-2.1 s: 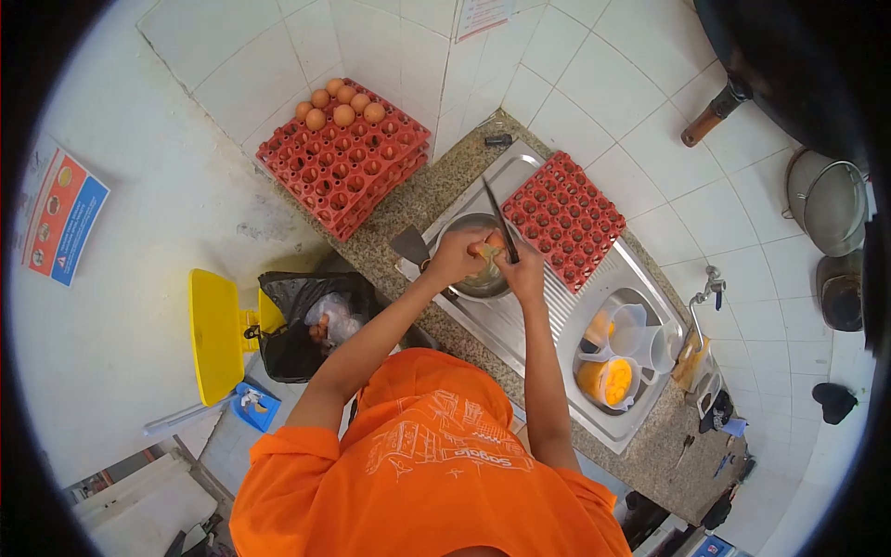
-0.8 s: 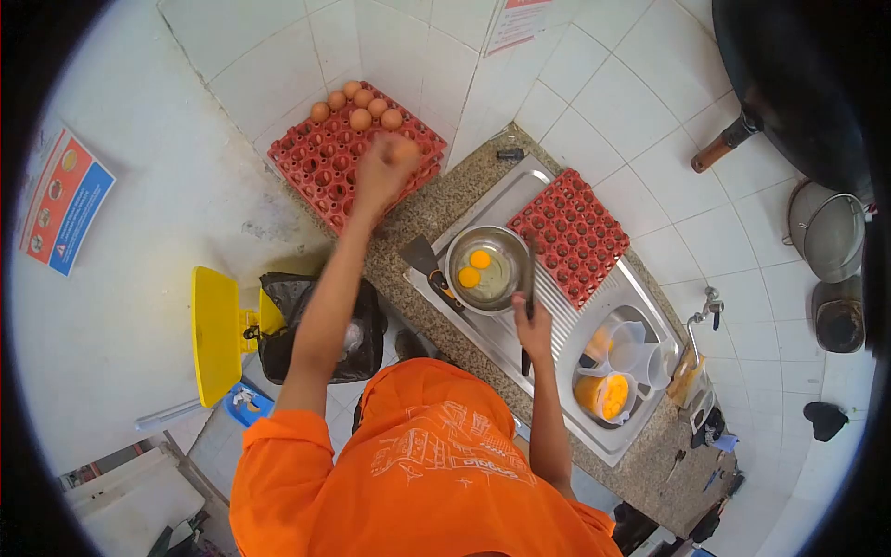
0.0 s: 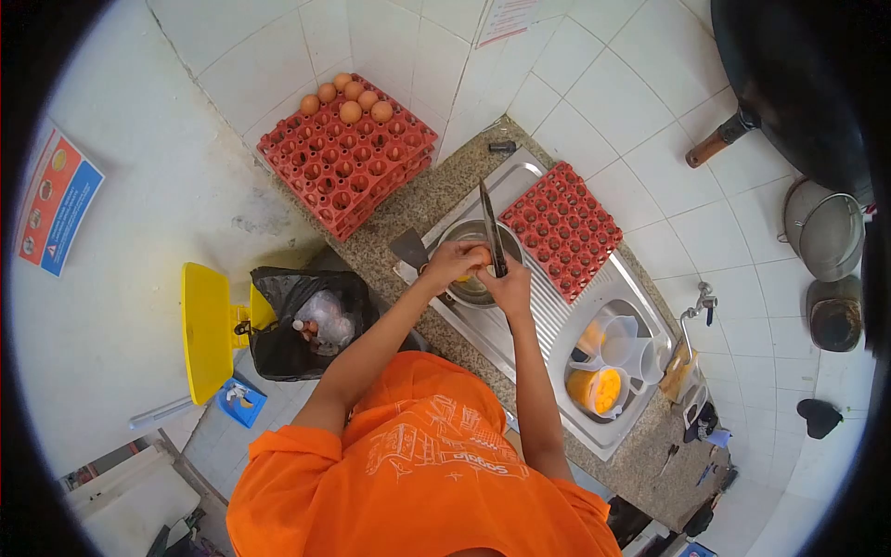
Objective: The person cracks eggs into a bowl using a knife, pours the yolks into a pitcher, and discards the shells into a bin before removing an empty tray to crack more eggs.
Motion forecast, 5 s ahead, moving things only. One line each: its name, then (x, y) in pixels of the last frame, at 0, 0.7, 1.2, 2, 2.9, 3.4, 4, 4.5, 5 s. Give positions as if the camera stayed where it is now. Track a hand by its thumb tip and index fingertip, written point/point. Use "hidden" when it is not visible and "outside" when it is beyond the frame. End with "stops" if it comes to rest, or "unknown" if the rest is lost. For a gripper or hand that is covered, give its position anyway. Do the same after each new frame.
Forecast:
black-handled knife: (494, 240) (497, 242) (552, 274) (510, 267) (501, 251) (501, 232) (524, 247) (528, 257) (540, 288)
brown egg: (477, 256) (488, 250) (348, 269) hidden hidden hidden hidden hidden hidden
brown egg: (349, 111) (349, 111) (349, 111) (444, 201) (476, 254) (487, 250) (450, 240) hidden hidden
left hand: (482, 255)/(488, 247) (490, 256)/(502, 229) (361, 273)/(354, 234) (447, 193)/(450, 186) (472, 249)/(480, 246) (487, 261)/(492, 238) (459, 258)/(457, 227) (378, 120)/(373, 100) (393, 125)/(386, 104)
right hand: (483, 265)/(492, 247) (497, 252)/(503, 229) (538, 271)/(542, 261) (507, 281)/(510, 275) (491, 272)/(498, 268) (486, 265)/(497, 239) (502, 255)/(507, 251) (514, 256)/(518, 246) (526, 293)/(522, 289)

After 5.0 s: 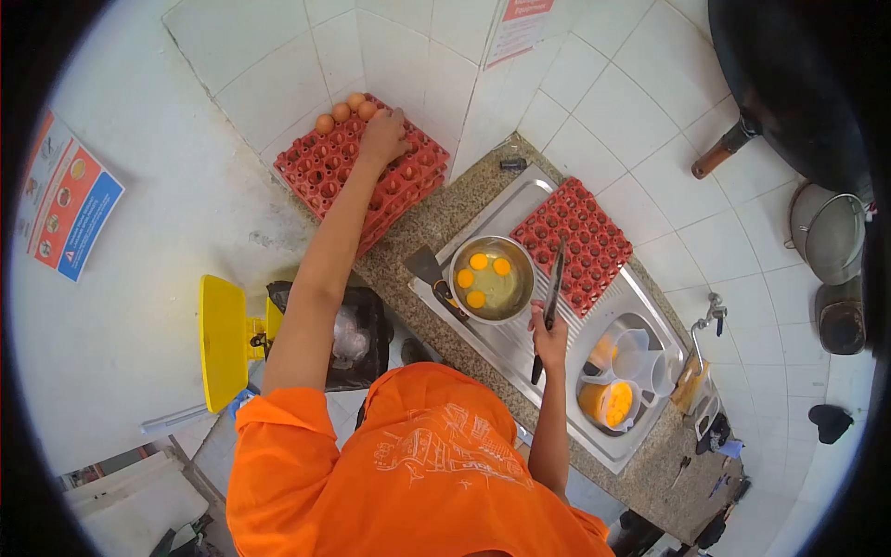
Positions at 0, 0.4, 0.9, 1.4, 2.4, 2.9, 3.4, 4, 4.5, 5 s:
black-handled knife: (551, 304) (527, 298) (518, 272) (513, 253) (560, 293) (550, 278) (555, 307) (514, 269) (510, 256) (532, 251)
brown egg: (397, 128) (461, 197) (494, 272) (501, 268) (385, 289) hidden hidden hidden hidden hidden
brown egg: (383, 114) (383, 114) (383, 114) (383, 114) (383, 114) (378, 114) (421, 146) (488, 276) (497, 269) (485, 256)
left hand: (407, 145)/(399, 124) (469, 197)/(469, 190) (493, 262)/(501, 263) (504, 277)/(510, 262) (391, 304)/(393, 280) (383, 118)/(393, 101) (425, 158)/(429, 136) (482, 264)/(493, 267) (496, 279)/(503, 256) (488, 270)/(493, 243)
right hand: (537, 308)/(533, 305) (519, 302)/(519, 303) (509, 291)/(515, 289) (499, 283)/(513, 258) (552, 289)/(544, 283) (539, 277)/(529, 277) (539, 309)/(539, 309) (508, 293)/(514, 289) (499, 283)/(509, 259) (509, 261)/(533, 231)

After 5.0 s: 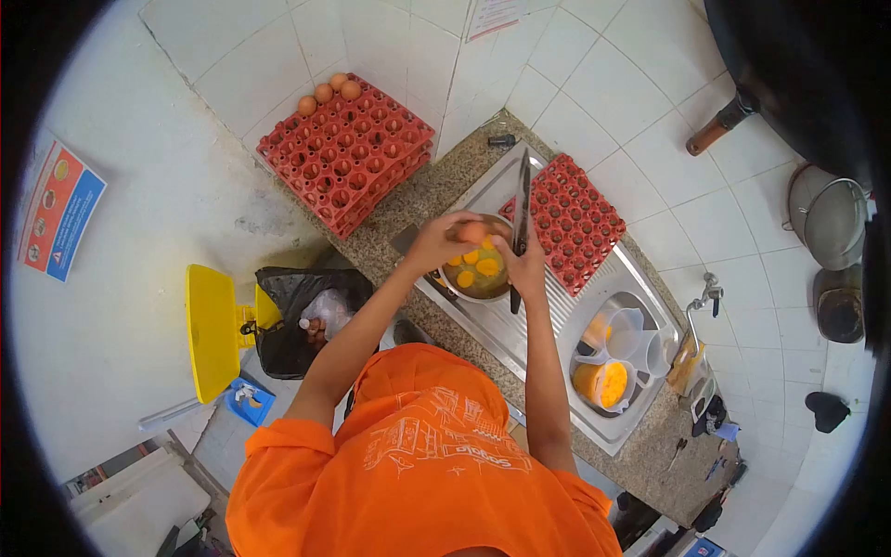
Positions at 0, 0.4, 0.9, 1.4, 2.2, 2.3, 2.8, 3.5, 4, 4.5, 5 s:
black-handled knife: (521, 227) (560, 273) (552, 274) (512, 258) (493, 227) (491, 227) (517, 225) (535, 256) (518, 277) (495, 253) (495, 231)
brown egg: (306, 106) (306, 106) (303, 97) (468, 243) (482, 249) (479, 247) (481, 233) hidden hidden hidden hidden
brown egg: (349, 89) (349, 89) (349, 89) (349, 89) (349, 89) (349, 89) (349, 89) (348, 86) (408, 135) (474, 249) (483, 250)
left hand: (475, 247)/(480, 219) (311, 264)/(311, 237) (322, 109)/(311, 93) (462, 230)/(471, 231) (485, 249)/(488, 245) (488, 251)/(489, 243) (488, 250)/(492, 221) (352, 98)/(362, 79) (417, 149)/(412, 131) (465, 235)/(476, 237) (485, 255)/(484, 238)
right hand: (497, 237)/(521, 206) (541, 273)/(548, 262) (536, 277)/(538, 269) (502, 274)/(500, 271) (479, 262)/(489, 241) (478, 259)/(487, 238) (490, 240)/(505, 215) (521, 260)/(524, 251) (507, 283)/(513, 275) (486, 275)/(488, 274) (481, 261)/(494, 238)

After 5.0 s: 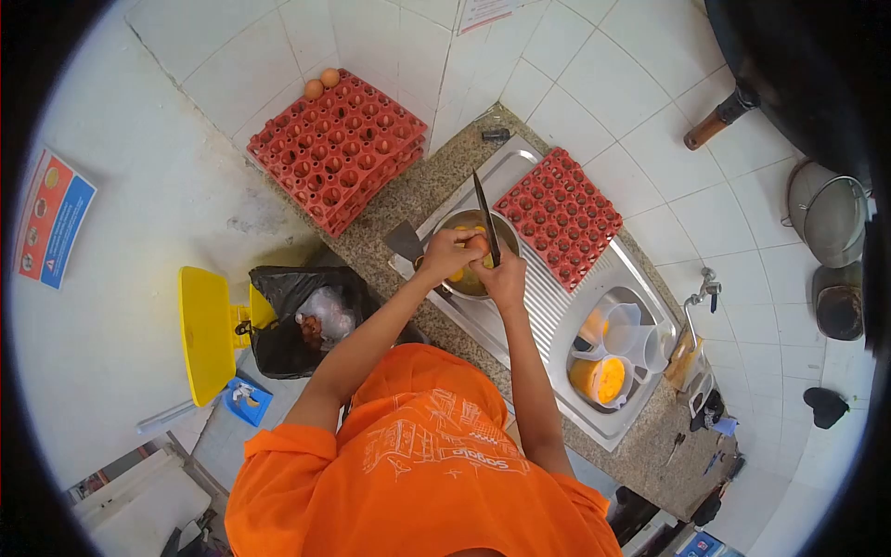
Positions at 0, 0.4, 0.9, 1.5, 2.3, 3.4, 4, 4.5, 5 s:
black-handled knife: (489, 227) (495, 229) (526, 254) (534, 256) (495, 252) (525, 242) (537, 262) (541, 297) (530, 286)
brown egg: (477, 246) (482, 237) (385, 251) hidden hidden hidden hidden hidden hidden
brown egg: (313, 89) (313, 89) (313, 89) (312, 83) (468, 247) (435, 233) hidden hidden hidden
left hand: (479, 252)/(478, 234) (476, 249)/(487, 222) (393, 266)/(395, 237) (325, 96)/(321, 80) (460, 231)/(473, 238) (449, 253)/(448, 221) (342, 90)/(339, 70) (328, 80)/(331, 72) (334, 77)/(334, 58)
right hand: (475, 258)/(488, 234) (491, 249)/(498, 220) (508, 257)/(515, 246) (523, 254)/(520, 249) (484, 271)/(486, 268) (502, 248)/(509, 236) (522, 267)/(526, 256) (526, 298)/(526, 291) (516, 285)/(513, 278)

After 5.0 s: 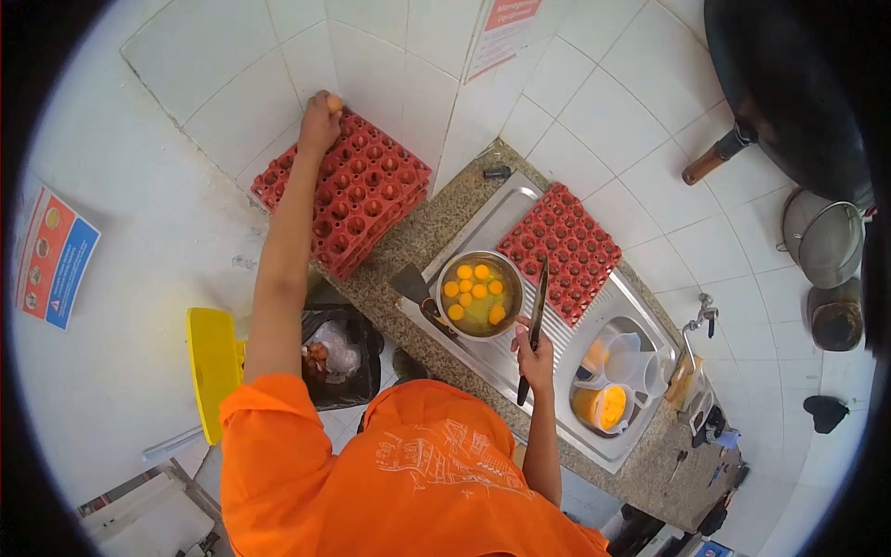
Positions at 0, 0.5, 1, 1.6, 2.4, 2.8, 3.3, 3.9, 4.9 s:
black-handled knife: (535, 327) (533, 305) (502, 289) (498, 274) (525, 272) (557, 339) (552, 348) (542, 349) (573, 354)
brown egg: (333, 103) (469, 294) (474, 293) (483, 294) (494, 274) (340, 333) hidden hidden hidden
red plastic egg tray: (341, 185) (341, 185) (341, 185) (341, 185) (341, 185) (341, 185) (339, 184) (340, 184) (430, 252)
left hand: (338, 117)/(336, 98) (463, 289)/(472, 282) (467, 287)/(478, 283) (481, 289)/(484, 283) (495, 293)/(504, 260) (357, 343)/(347, 320) (302, 221)/(290, 223) (288, 219)/(282, 210) (331, 286)/(324, 262)
right hand: (521, 328)/(518, 319) (519, 317)/(509, 318) (497, 311)/(498, 312) (488, 307)/(500, 284) (499, 286)/(510, 264) (544, 337)/(548, 329) (541, 345)/(539, 339) (530, 348)/(526, 343) (581, 349)/(557, 334)

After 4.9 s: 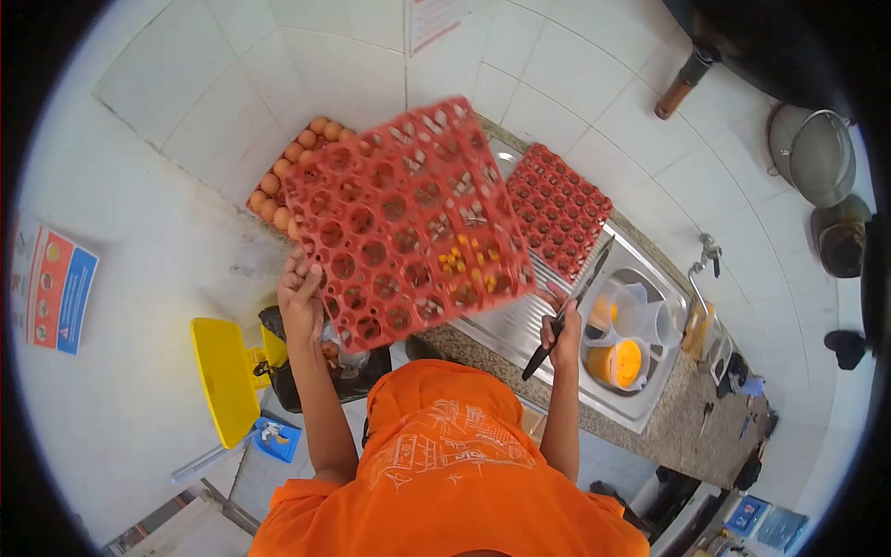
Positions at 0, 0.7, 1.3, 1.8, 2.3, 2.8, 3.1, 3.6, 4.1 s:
black-handled knife: (571, 306) (601, 309) (613, 271) (604, 263) (603, 273) (537, 309) (486, 273) (495, 259) (491, 237)
red plastic egg tray: (408, 223) (520, 253) (556, 208) (549, 209) stops
brown egg: hidden (313, 240) (313, 240) (313, 240) (311, 237) (353, 254) (464, 269) (474, 270) (479, 250)
left hand: (314, 268)/(305, 248) (458, 241)/(455, 216) (377, 287)/(373, 275) (365, 297)/(364, 286) (315, 238)/(300, 225) (366, 254)/(350, 240) (449, 259)/(461, 260) (472, 259)/(481, 259) (480, 264)/(478, 236)
right hand: (577, 299)/(552, 288) (587, 296)/(584, 287) (605, 252)/(605, 249) (593, 247)/(594, 247) (588, 260)/(589, 260) (527, 306)/(524, 304) (486, 293)/(482, 299) (479, 270)/(490, 252) (480, 263)/(488, 240)

